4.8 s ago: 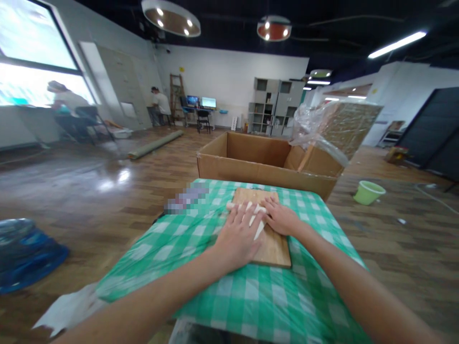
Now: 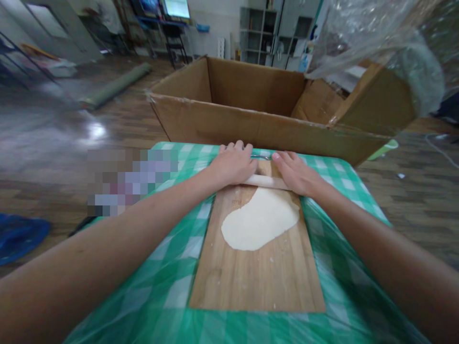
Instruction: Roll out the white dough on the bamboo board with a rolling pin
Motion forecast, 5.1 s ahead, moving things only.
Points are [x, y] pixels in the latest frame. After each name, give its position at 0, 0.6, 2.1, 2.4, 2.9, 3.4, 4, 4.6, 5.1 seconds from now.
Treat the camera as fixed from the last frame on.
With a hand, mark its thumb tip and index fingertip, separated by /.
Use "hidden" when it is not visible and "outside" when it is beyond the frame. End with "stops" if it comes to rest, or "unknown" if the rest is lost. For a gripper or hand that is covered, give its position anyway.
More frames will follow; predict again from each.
pale wooden rolling pin: [263, 182] [267, 194] [262, 177] [263, 181] [261, 191] [268, 184] [266, 178] [270, 172] [270, 179]
left hand: [254, 161]/[249, 155] [259, 180]/[250, 176] [253, 152]/[249, 154] [255, 159]/[252, 149] [253, 177]/[252, 161] [266, 161]/[264, 156] [268, 155]/[260, 135] [270, 149]/[262, 138] [264, 158]/[259, 142]
right hand: [274, 165]/[269, 160] [284, 175]/[278, 171] [281, 162]/[282, 163] [280, 176]/[276, 169] [274, 197]/[280, 177] [270, 194]/[279, 175] [279, 179]/[281, 174] [288, 173]/[284, 169] [284, 176]/[286, 168]

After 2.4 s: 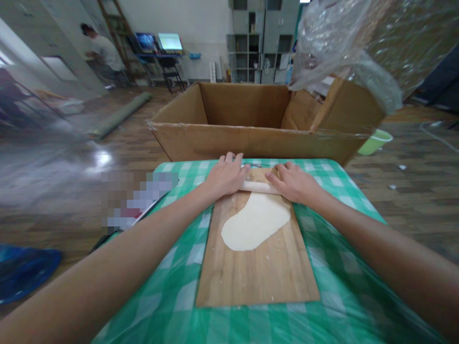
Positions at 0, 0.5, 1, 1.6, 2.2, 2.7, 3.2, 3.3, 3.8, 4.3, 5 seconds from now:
pale wooden rolling pin: [258, 187] [255, 197] [262, 190] [260, 184] [264, 178] [264, 185] [262, 196] [261, 196] [255, 186] [249, 181] [244, 176]
left hand: [248, 168]/[244, 159] [247, 185]/[245, 171] [257, 169]/[257, 164] [260, 163]/[251, 146] [262, 157]/[254, 148] [256, 167]/[250, 152] [253, 194]/[247, 175] [254, 198]/[247, 180] [247, 181]/[241, 171] [238, 167]/[232, 157] [233, 161]/[228, 151]
right hand: [272, 181]/[269, 175] [266, 201]/[272, 182] [263, 199]/[271, 180] [270, 184]/[273, 179] [279, 177]/[277, 174] [274, 181]/[277, 173] [274, 195]/[272, 180] [273, 188]/[270, 176] [260, 169]/[261, 161] [253, 164]/[259, 152] [251, 162]/[259, 152]

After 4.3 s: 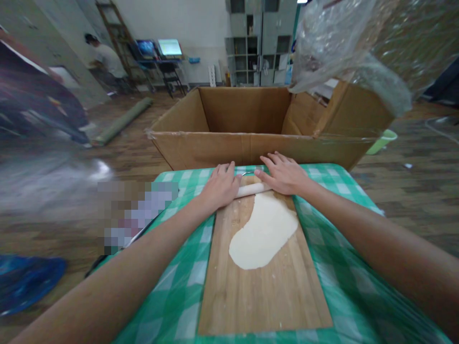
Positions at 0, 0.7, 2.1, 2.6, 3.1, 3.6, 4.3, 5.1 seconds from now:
pale wooden rolling pin: [252, 189] [247, 183] [266, 215] [257, 190] [254, 182] [261, 191] [268, 223] [283, 203]
left hand: [240, 175]/[233, 164] [234, 168]/[229, 158] [263, 215]/[244, 206] [255, 172]/[243, 162] [251, 160]/[233, 151] [255, 180]/[240, 162] [265, 232]/[250, 216] [288, 189]/[283, 173]
right hand: [256, 172]/[262, 158] [254, 170]/[261, 158] [279, 235]/[279, 203] [267, 182]/[267, 177] [264, 173]/[264, 165] [268, 186]/[270, 173] [283, 262]/[288, 214] [290, 201]/[299, 178]

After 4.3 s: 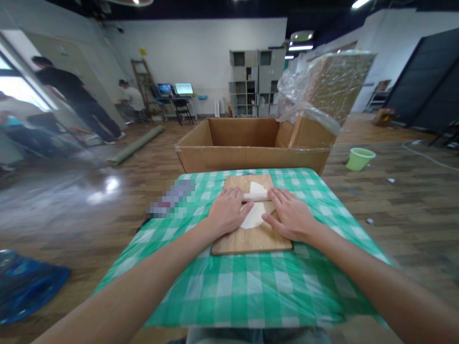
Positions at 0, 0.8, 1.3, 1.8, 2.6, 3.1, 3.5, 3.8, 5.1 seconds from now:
pale wooden rolling pin: [255, 198] [267, 192] [267, 186] [267, 186] [255, 178] [244, 176] [246, 179] [244, 180] [242, 181]
flat white dough: [255, 210] [255, 210] [255, 210] [255, 210] [259, 221] [254, 224] stops
left hand: [253, 203]/[244, 197] [270, 180]/[268, 173] [273, 178]/[276, 175] [268, 175]/[267, 167] [253, 264]/[255, 231] [259, 236]/[260, 212] [257, 242]/[255, 223] [252, 241]/[254, 226] [243, 216]/[243, 198]
right hand: [263, 216]/[268, 193] [271, 187]/[278, 174] [273, 183]/[272, 173] unknown

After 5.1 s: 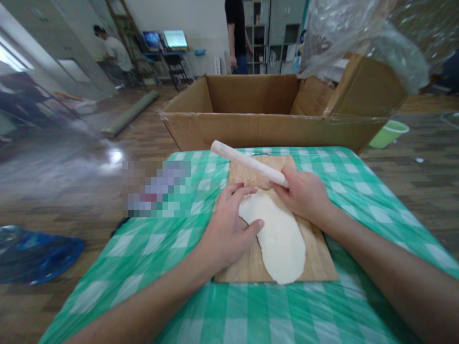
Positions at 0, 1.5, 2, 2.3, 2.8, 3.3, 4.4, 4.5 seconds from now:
pale wooden rolling pin: [255, 165] [254, 197] [253, 186] [253, 185] [252, 198] [250, 187] [252, 203] [252, 210]
flat white dough: [275, 231] [272, 231] [272, 231] [272, 231] [272, 231] [272, 231] [268, 225] [262, 223]
left hand: [259, 219]/[258, 193] [237, 184]/[234, 178] unknown
right hand: [274, 183]/[284, 184] [270, 179]/[271, 177] [268, 170]/[270, 167] [269, 172]/[270, 169] [270, 194]/[270, 176] [259, 176]/[258, 169] [261, 226]/[270, 186] [264, 242]/[272, 195]

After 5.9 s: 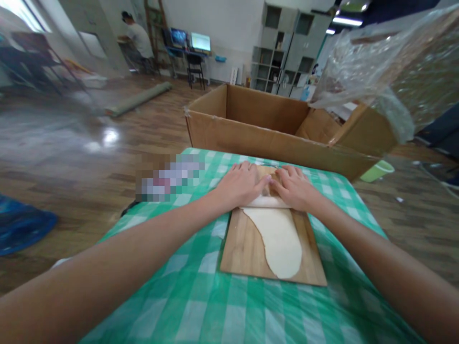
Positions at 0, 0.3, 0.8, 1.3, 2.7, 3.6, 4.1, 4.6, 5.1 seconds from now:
pale wooden rolling pin: [264, 202] [266, 204] [269, 221] [274, 233] [282, 198] [283, 196] [284, 203] [276, 190] [277, 190]
flat white dough: [277, 237] [277, 237] [273, 227] [277, 223] [279, 230] stops
right hand: [271, 185]/[274, 180] [273, 190]/[274, 183] [281, 226]/[284, 202] [278, 268]/[288, 227] [293, 197]/[299, 181] [298, 190]/[295, 188] [293, 211]/[299, 192] [289, 186]/[292, 180] [289, 188]/[294, 182]

